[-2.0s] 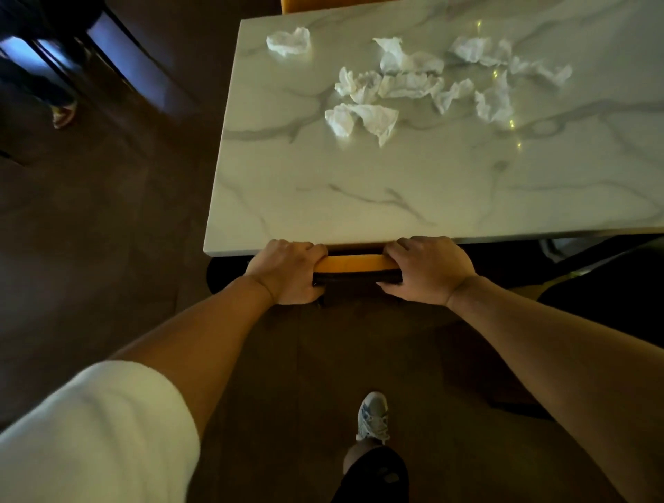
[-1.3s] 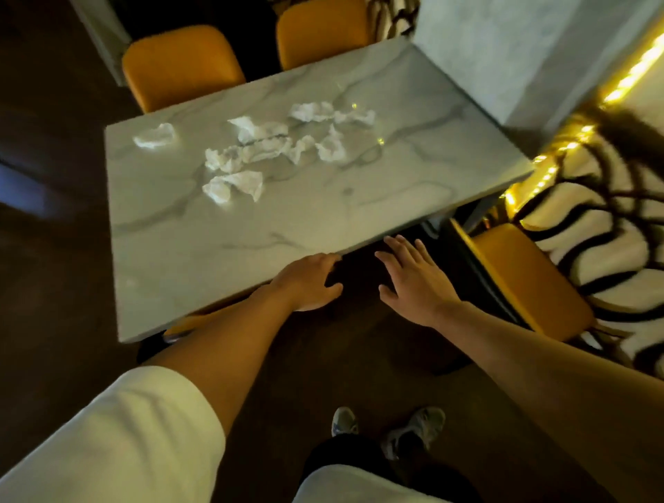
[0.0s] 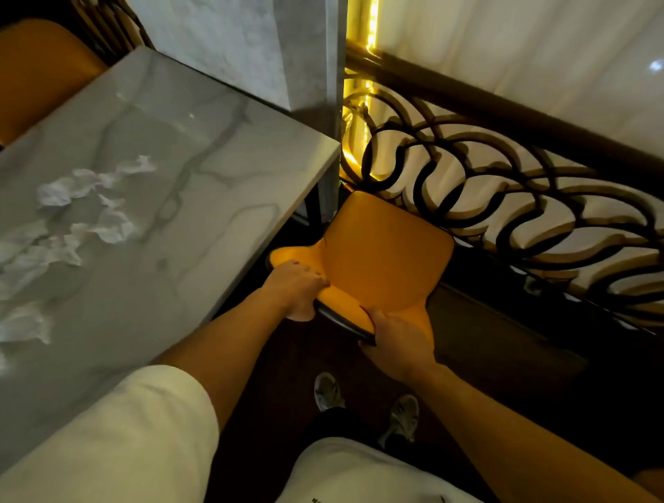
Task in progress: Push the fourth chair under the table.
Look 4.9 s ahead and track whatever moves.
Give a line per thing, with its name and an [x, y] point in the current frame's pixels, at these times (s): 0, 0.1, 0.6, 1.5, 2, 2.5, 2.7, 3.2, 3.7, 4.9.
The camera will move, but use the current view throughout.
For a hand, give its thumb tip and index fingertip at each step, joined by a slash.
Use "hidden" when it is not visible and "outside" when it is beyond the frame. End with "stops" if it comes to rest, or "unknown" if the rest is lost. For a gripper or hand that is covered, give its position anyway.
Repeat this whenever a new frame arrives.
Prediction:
orange chair with dark back: [373, 270] [376, 273] [398, 308] [397, 350] [452, 346] [460, 331] [451, 326] [409, 305] [367, 277] [332, 264]
left hand: [305, 309]/[322, 291] [306, 313]/[326, 291] [345, 384]/[352, 341] [387, 449]/[370, 400] [485, 425]/[473, 410] [514, 407]/[474, 376] [505, 401]/[458, 369] [465, 370]/[419, 343] [405, 320]/[375, 309] [353, 292]/[330, 279]
right hand: [357, 338]/[363, 297] [360, 343]/[363, 300] [408, 393]/[393, 347] [445, 418]/[409, 384] [518, 365]/[473, 355] [531, 353]/[486, 340] [532, 354]/[483, 336] [490, 324]/[445, 308] [430, 281]/[399, 268] [377, 259]/[340, 243]

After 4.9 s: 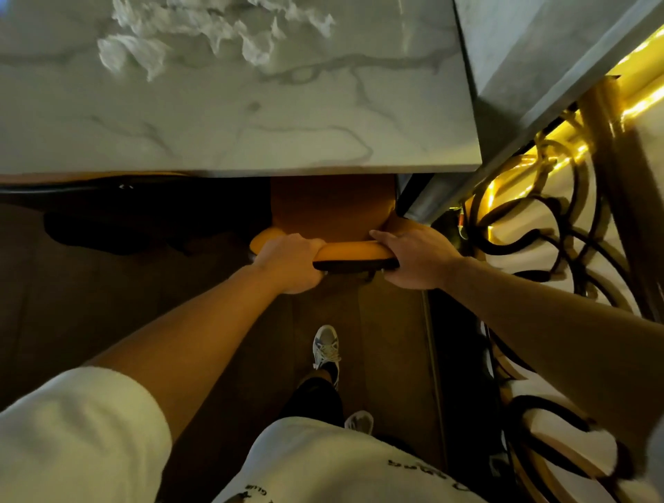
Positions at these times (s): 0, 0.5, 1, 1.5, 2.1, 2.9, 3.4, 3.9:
orange chair with dark back: [340, 230] [345, 229] [348, 219] [351, 206] [352, 196] [351, 182] stops
left hand: [328, 267]/[328, 239] [343, 269]/[335, 227] [340, 246]/[335, 213] [340, 221]/[334, 193] [340, 207]/[329, 182] [337, 190]/[326, 167] [336, 188]/[324, 167] [341, 190]/[329, 164]
right hand: [375, 268]/[366, 225] [364, 265]/[372, 242] [364, 246]/[370, 221] [364, 219]/[365, 193] [363, 206]/[366, 182] [363, 189]/[366, 167] stops

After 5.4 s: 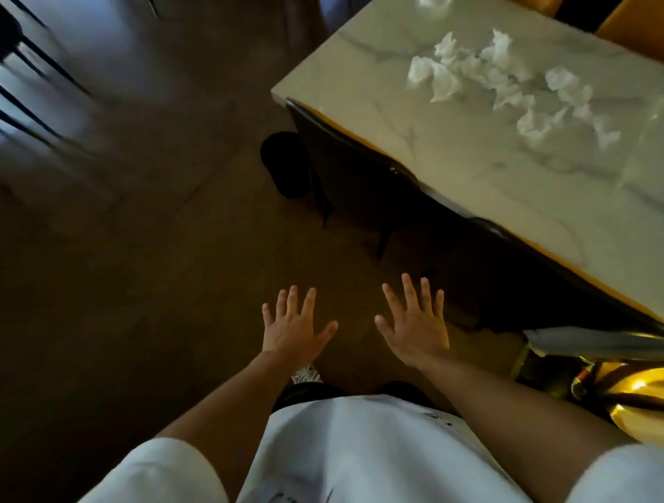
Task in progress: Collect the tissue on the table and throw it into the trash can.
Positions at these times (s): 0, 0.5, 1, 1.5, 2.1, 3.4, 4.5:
left hand: [332, 318]/[309, 284] [236, 253]/[219, 232] [167, 146]/[148, 139] [159, 76]/[152, 76] outside/[191, 1] outside unknown
right hand: [375, 310]/[386, 278] [273, 242]/[286, 219] [210, 147]/[226, 134] [197, 82]/[218, 79] [219, 14]/[239, 21] [310, 7]/[312, 26] unknown

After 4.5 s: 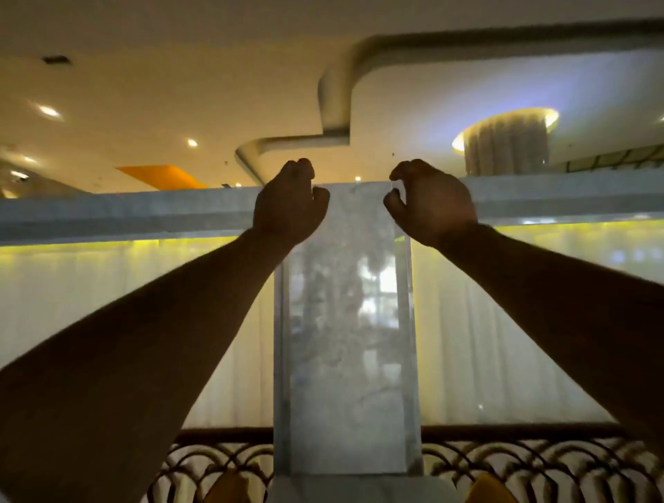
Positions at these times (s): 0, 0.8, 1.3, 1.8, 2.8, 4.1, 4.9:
left hand: [319, 188]/[308, 179] [332, 302]/[306, 259] [332, 296]/[307, 253] unknown
right hand: [391, 190]/[398, 183] [385, 306]/[395, 264] [393, 268]/[400, 251] unknown

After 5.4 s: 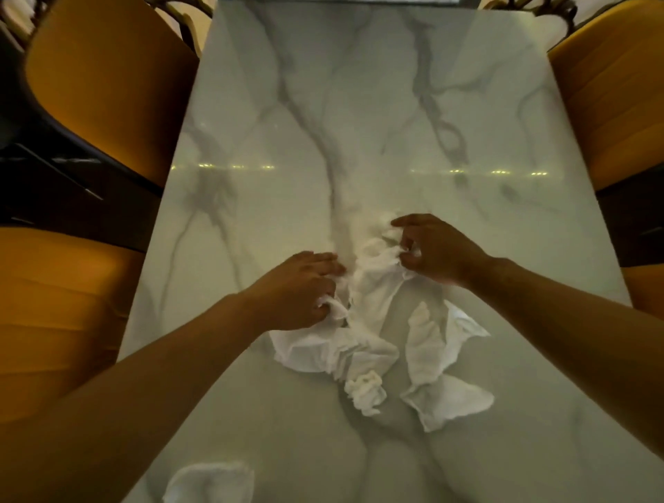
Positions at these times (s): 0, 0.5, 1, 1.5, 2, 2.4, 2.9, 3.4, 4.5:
small bunch of crumpled white tissues: [316, 324] [273, 323] [192, 441] outside [401, 466] [447, 456] [457, 501] outside outside
large bunch of crumpled white tissues: [384, 254] [391, 265] [354, 274] [346, 378] [427, 359] [503, 362] [502, 453] outside outside
left hand: [326, 313]/[328, 304] [261, 288]/[264, 274] [161, 415]/[155, 400] outside [382, 462]/[398, 456] [425, 458]/[445, 450] [454, 488]/[455, 466] outside outside
right hand: [402, 257]/[405, 253] [399, 267]/[411, 221] [357, 289]/[371, 274] [350, 395]/[350, 379] [434, 370]/[431, 326] [519, 376]/[525, 379] [538, 494]/[547, 490] outside outside

